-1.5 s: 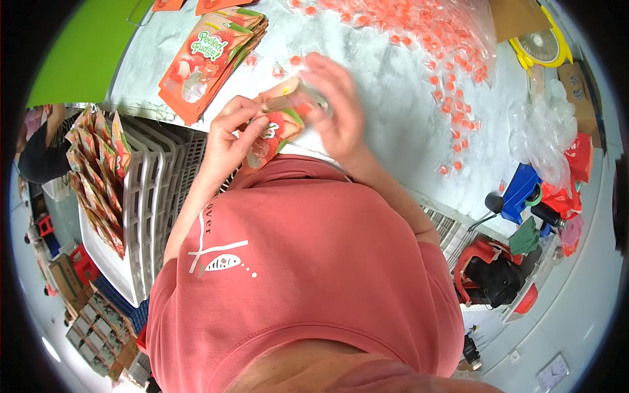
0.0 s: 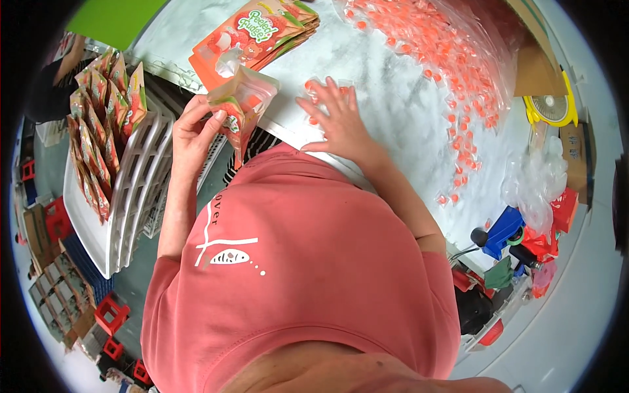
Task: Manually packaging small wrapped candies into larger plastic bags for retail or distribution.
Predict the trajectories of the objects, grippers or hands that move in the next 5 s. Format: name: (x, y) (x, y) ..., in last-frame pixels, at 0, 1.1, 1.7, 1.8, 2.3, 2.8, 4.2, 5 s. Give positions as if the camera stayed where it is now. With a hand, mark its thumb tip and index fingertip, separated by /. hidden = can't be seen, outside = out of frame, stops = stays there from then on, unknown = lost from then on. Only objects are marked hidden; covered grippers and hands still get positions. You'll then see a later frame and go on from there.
orange printed candy pouch: (242, 108) (250, 113) (256, 112) (257, 113) (260, 114) (263, 116) (269, 122) (271, 124)
handful of wrapped red candies: (316, 94) (317, 76) (321, 79) (321, 79) (325, 81) (326, 80) (330, 80) (331, 81)
left hand: (223, 115)/(229, 106) (232, 120)/(237, 110) (237, 120)/(242, 110) (239, 120)/(242, 111) (243, 121)/(245, 112) (248, 122)/(249, 112) (254, 124)/(257, 115) (257, 124)/(259, 116)
right hand: (305, 146)/(300, 101) (312, 88)/(312, 71) (314, 85)/(316, 75) (315, 86)/(317, 76) (324, 81)/(324, 76) (325, 80)/(325, 74) stops

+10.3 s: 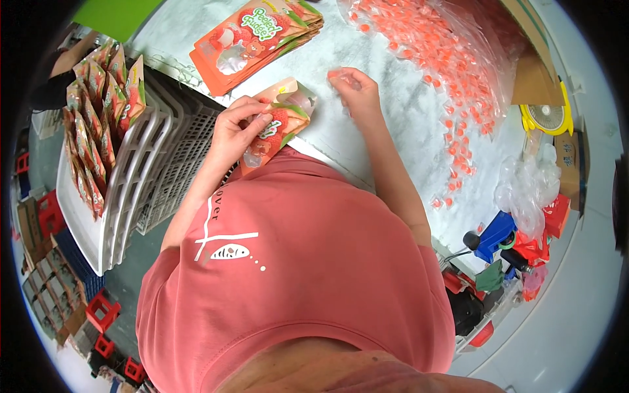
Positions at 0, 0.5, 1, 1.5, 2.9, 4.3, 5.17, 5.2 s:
orange printed candy pouch: (276, 123) (282, 121) (289, 120) (294, 115) (307, 100) (321, 109) stops
handful of wrapped red candies: (339, 79) (331, 94) (322, 103) hidden hidden hidden hidden hidden
left hand: (269, 118)/(271, 109) (276, 111)/(278, 102) (284, 114)/(288, 104) (290, 110)/(292, 101) (280, 106)/(286, 93) (309, 92)/(319, 87) (294, 90)/(300, 85) (295, 92)/(300, 87)
right hand: (331, 81)/(332, 77) (319, 103)/(317, 95) (316, 81)/(323, 91) (326, 69)/(329, 80) (332, 147)/(327, 138) (343, 140)/(342, 126) (344, 146)/(346, 139) (351, 143)/(356, 137)

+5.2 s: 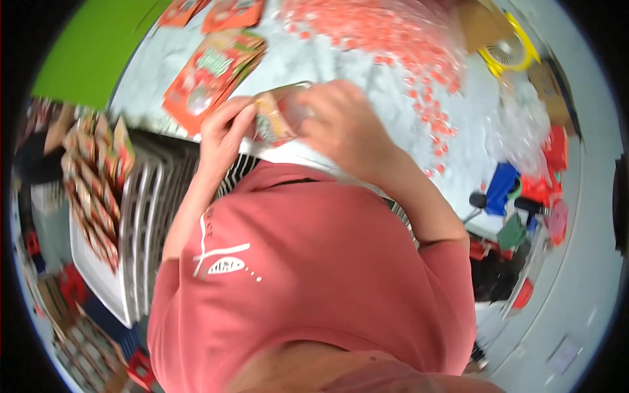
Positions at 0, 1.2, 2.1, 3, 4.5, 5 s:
orange printed candy pouch: (278, 118) (312, 140) (293, 131) (83, 257) (106, 266) (106, 266)
orange printed candy pouch: (204, 78) (204, 78) (204, 78) (204, 78) (218, 76) (236, 102)
left hand: (249, 110)/(253, 105) (297, 128)/(299, 121) (252, 147)/(259, 137) (74, 269)/(73, 263) (103, 219)/(83, 222) (220, 114)/(199, 91)
right hand: (311, 136)/(312, 129) (309, 125)/(322, 122) (314, 111)/(325, 111) (252, 108)/(255, 115) (253, 73)/(246, 45) (287, 97)/(290, 68)

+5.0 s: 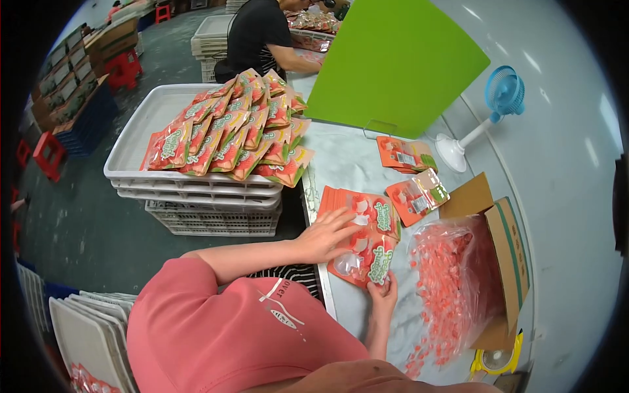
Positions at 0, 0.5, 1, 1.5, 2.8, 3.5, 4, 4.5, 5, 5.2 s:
orange printed candy pouch: (362, 258) (365, 297) (364, 302) (359, 281) (375, 282) (388, 295) (376, 306) (347, 316) (342, 314) (341, 306)
left hand: (344, 247)/(359, 225) (356, 272)/(358, 266) (371, 284)/(377, 275) (366, 296)/(355, 292) (360, 316)/(354, 312) (359, 320)/(354, 317) (353, 336)/(349, 332) (345, 335)/(367, 327) (349, 312)/(348, 309) (351, 301)/(348, 299)
right hand: (369, 283)/(387, 270) (379, 317)/(382, 307) (372, 321)/(369, 324) (352, 306)/(357, 318) (360, 315)/(359, 309) (359, 312)/(361, 307) (361, 317)/(357, 313) (325, 323)/(335, 313) (387, 373)/(404, 379) (392, 362)/(415, 372)

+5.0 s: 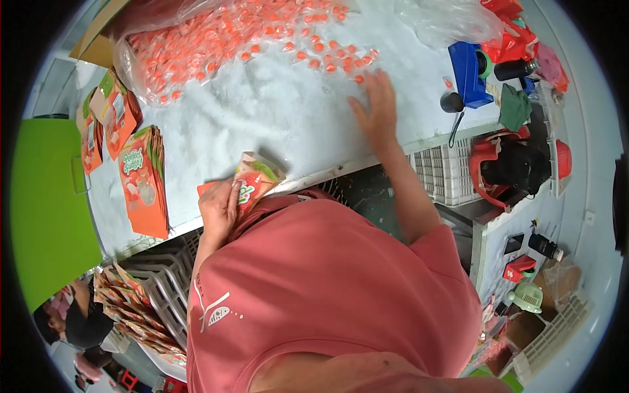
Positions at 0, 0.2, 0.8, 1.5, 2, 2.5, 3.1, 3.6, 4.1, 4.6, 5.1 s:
orange printed candy pouch: (246, 187) (236, 189) (200, 207) (207, 222) (211, 222) (211, 222) (208, 231) (208, 233) (210, 234) (211, 235) (213, 230)
wrapped red candy: hidden hidden (238, 115) (221, 137) (195, 174) stops
wrapped red candy: hidden hidden hidden hidden (221, 136) (213, 151) (204, 169) stops
wrapped red candy: hidden hidden hidden hidden hidden (260, 111) (246, 137) (235, 158) (229, 164) stops
left hand: (238, 183)/(237, 182) (224, 184)/(225, 184) (188, 205)/(185, 201) (195, 220)/(191, 215) (199, 222)/(196, 216) (199, 224)/(197, 221) (196, 233)/(194, 228) stops
right hand: (346, 101)/(359, 78) (334, 86)/(355, 55) (263, 121)/(252, 96) (235, 134)/(225, 124) (240, 136)/(232, 122) (221, 149)/(207, 132) (254, 135)/(240, 131) (238, 148)/(229, 133) (221, 119)/(210, 105) (218, 139)/(207, 127) (233, 131)/(223, 118)

